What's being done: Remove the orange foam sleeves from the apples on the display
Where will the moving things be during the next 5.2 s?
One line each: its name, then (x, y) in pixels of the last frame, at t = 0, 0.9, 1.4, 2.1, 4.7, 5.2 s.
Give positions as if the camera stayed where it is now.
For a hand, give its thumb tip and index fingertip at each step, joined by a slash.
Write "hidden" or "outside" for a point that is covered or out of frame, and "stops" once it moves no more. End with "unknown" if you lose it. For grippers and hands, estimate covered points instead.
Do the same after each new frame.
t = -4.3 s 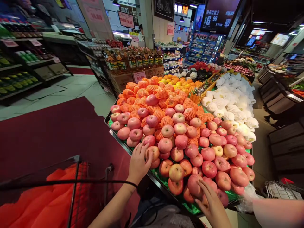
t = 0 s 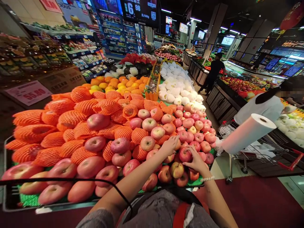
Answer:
yellowish-pink apple: (148, 143) (149, 142) (163, 142) stops
left hand: (173, 151)/(180, 138) (153, 146)/(148, 137) (164, 149)/(161, 137) (146, 141)/(143, 132) unknown
right hand: (182, 164)/(183, 149) (177, 159)/(181, 147) (178, 158)/(184, 146) (180, 157)/(190, 144) (160, 159)/(170, 141) (165, 155)/(171, 140)

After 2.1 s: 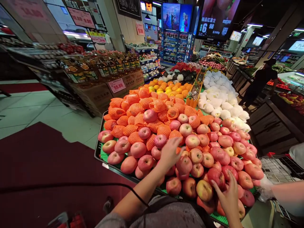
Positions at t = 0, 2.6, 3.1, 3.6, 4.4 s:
large pink apple: (150, 116) (150, 116) (150, 116) (150, 116) (164, 118)
pink-red apple: hidden (207, 170) (208, 167) (214, 162) (211, 166)
right hand: (213, 180)/(227, 169) (197, 174)/(210, 159) (200, 170)/(209, 157) (206, 164)/(218, 154) (203, 168)/(214, 159)

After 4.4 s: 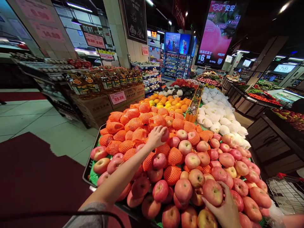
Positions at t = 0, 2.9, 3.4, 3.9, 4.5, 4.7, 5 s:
orange foam sleeve: hidden (137, 134) (141, 141) (147, 153) (144, 182) (149, 189) (146, 196)
left hand: (164, 141)/(166, 128) (138, 127)/(137, 132) unknown

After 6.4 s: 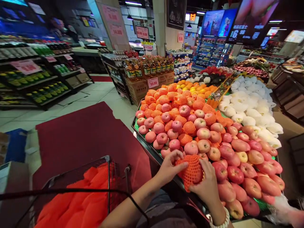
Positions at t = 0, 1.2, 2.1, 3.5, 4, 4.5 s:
small pink apple: (166, 108) (166, 108) (171, 105) stops
left hand: (188, 162)/(179, 159) (113, 127)/(114, 127) (170, 108)/(172, 100) (163, 97)/(160, 95) unknown
right hand: (190, 179)/(197, 160) (160, 130)/(168, 124) (190, 123)/(175, 119) (194, 138)/(183, 135) (189, 130)/(180, 129) (183, 133)/(178, 131)

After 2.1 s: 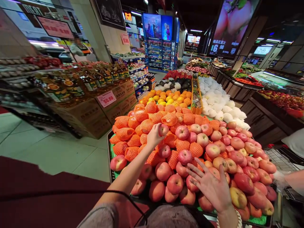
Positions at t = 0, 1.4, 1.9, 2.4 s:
orange foam sleeve: (147, 126) (144, 126) (145, 129) (146, 133)
left hand: (165, 135)/(163, 125) (147, 124)/(140, 122) unknown
right hand: (221, 160)/(194, 158) (222, 169)/(204, 168) (215, 164)/(199, 164) (208, 168)/(195, 165)

